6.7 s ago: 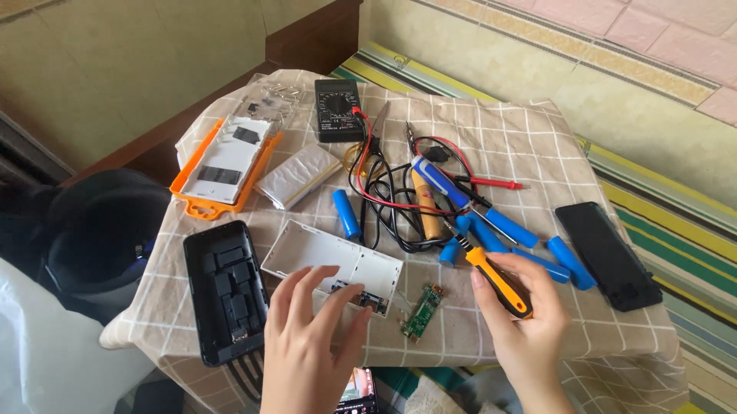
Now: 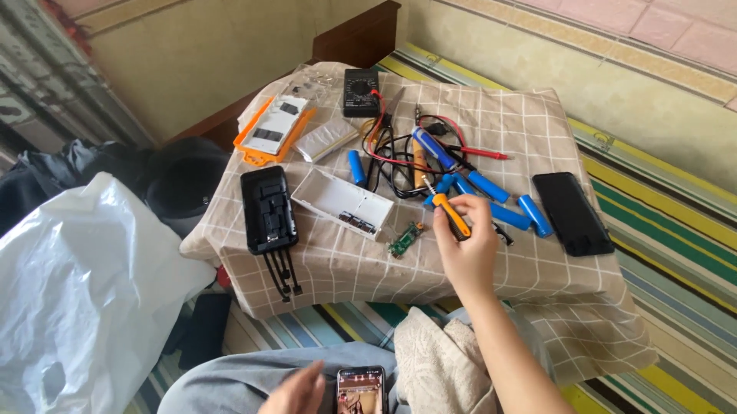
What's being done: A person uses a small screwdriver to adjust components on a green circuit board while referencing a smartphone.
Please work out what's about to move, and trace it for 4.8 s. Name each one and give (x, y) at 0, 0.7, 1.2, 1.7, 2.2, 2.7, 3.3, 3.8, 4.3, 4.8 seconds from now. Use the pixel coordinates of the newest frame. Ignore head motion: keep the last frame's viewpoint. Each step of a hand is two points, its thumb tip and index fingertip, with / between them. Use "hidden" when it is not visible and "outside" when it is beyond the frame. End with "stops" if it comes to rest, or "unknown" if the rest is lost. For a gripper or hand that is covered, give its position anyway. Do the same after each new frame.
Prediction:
orange and black screwdriver: (449, 214) (460, 209) (475, 191) (477, 196) (474, 198) (473, 198) (471, 203) (479, 205) (459, 207) (461, 209)
left hand: (327, 378)/(323, 361) (414, 247)/(401, 224) (408, 247)/(395, 225) (404, 299)/(403, 291) (400, 372)/(411, 331) (388, 357)/(388, 339) (404, 249)/(407, 246) (398, 261)/(403, 239) (396, 262)/(400, 240) (390, 249)/(396, 240)
right hand: (437, 212)/(451, 204) (450, 205)/(471, 200) (467, 178)/(473, 183) (469, 186)/(475, 191) (468, 188)/(475, 193) (466, 190)/(474, 193) (464, 192)/(472, 198) (473, 197)/(486, 191) (447, 206)/(464, 192) (454, 202)/(469, 199)

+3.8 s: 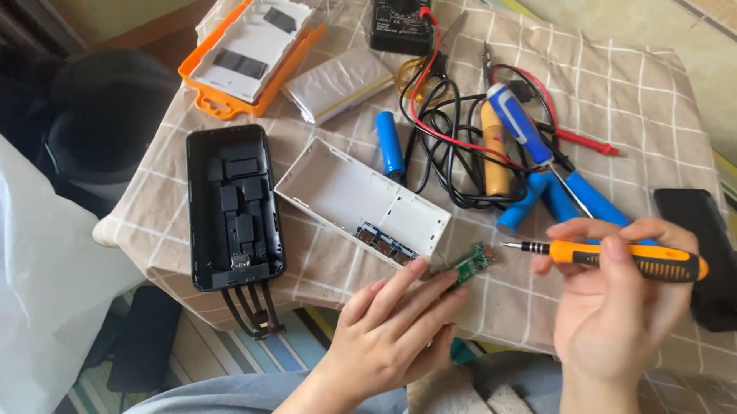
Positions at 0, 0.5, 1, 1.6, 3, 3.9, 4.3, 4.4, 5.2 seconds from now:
orange and black screwdriver: (615, 256) (575, 252) (595, 269) (551, 276) (541, 274) (541, 271) (541, 276) (541, 275) (547, 276)
left hand: (451, 324)/(463, 290) (446, 325)/(457, 289) (452, 322)/(466, 308) (478, 363)/(450, 289) (471, 366)/(450, 290) stops
right hand: (609, 243)/(632, 232) (550, 247)/(587, 227) (588, 256)/(608, 248) (532, 275)/(554, 255) (521, 270)/(537, 259) (518, 259)/(529, 251) (519, 267)/(532, 260) (520, 268)/(536, 257) (534, 260)/(564, 254)

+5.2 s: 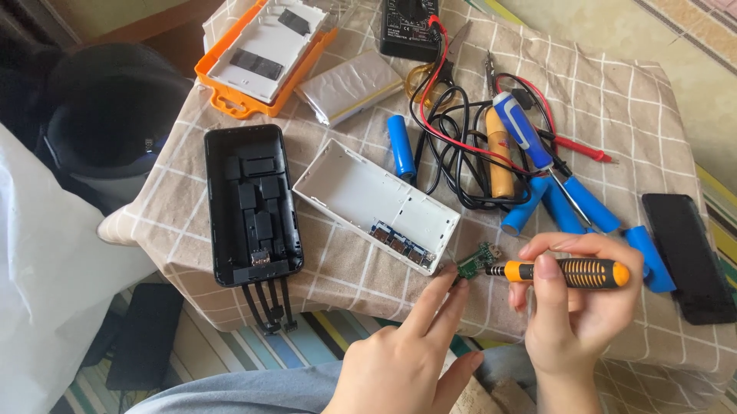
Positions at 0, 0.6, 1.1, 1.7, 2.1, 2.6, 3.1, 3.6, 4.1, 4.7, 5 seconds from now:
orange and black screwdriver: (560, 273) (560, 274) (559, 277) (555, 277) (551, 273) (553, 274) (569, 268) (566, 274) (555, 251) (570, 229) (567, 250)
left hand: (480, 357)/(461, 284) (482, 353)/(461, 283) (481, 343)/(471, 284) outside/(399, 409) (423, 399)/(379, 390) (434, 374)/(403, 379) (468, 334)/(478, 326) (460, 326)/(474, 295) (457, 325)/(473, 289) (456, 331)/(472, 296) (454, 333)/(473, 300)
right hand: (547, 258)/(575, 252) (547, 264)/(569, 258) (544, 268)/(563, 262) (543, 267)/(555, 264) (539, 263)/(549, 258) (541, 265)/(553, 259) (572, 254)/(576, 252) (564, 270)/(573, 255) (561, 248)/(548, 235) (557, 231)/(601, 201) (552, 231)/(591, 232)

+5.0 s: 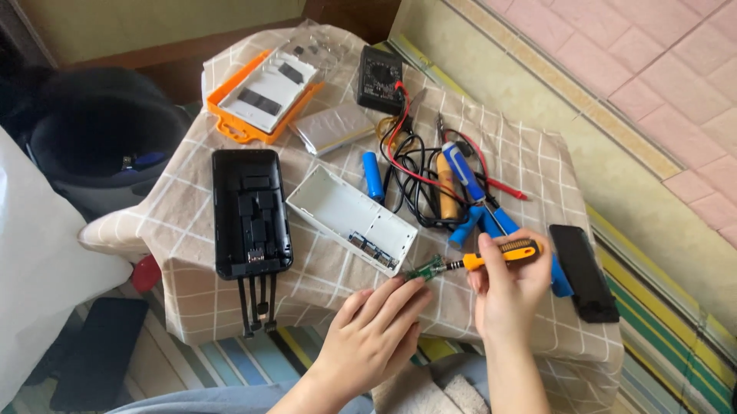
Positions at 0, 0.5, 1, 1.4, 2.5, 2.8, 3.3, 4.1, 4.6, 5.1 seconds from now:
orange and black screwdriver: (495, 255) (491, 257) (478, 260) (479, 262) (481, 263) (476, 262) (473, 264) (487, 265) (488, 265) (493, 268)
right hand: (485, 241)/(511, 242) (478, 237)/(495, 247) (464, 238)/(477, 251) (464, 237)/(485, 254) (467, 242)/(488, 258) (463, 240)/(482, 253) (458, 243)/(478, 255) (476, 238)/(489, 258) (475, 244)/(492, 260) (483, 247)/(498, 261)

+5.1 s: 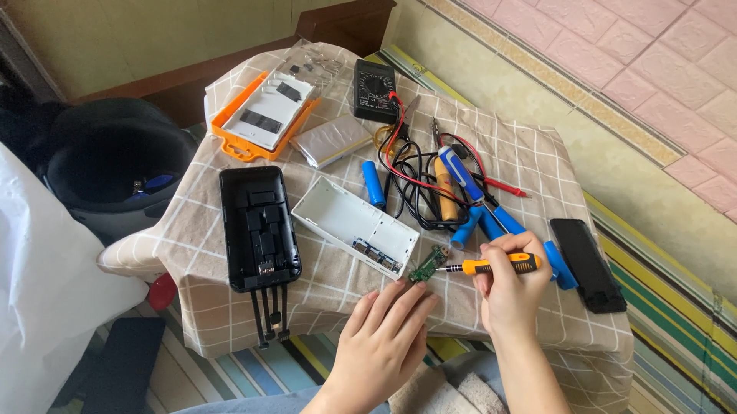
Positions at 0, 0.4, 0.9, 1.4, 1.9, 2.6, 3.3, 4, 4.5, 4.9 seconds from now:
orange and black screwdriver: (495, 266) (494, 262) (489, 263) (490, 263) (492, 263) (491, 266) (502, 263) (486, 300) (473, 299) (465, 298)
right hand: (485, 246)/(500, 259) (485, 241)/(500, 256) (477, 241)/(490, 257) (480, 238)/(494, 255) (482, 238)/(494, 255) (481, 245)/(496, 260) (499, 236)/(501, 255) (467, 283)/(481, 299) (454, 285)/(468, 296) (448, 283)/(458, 294)

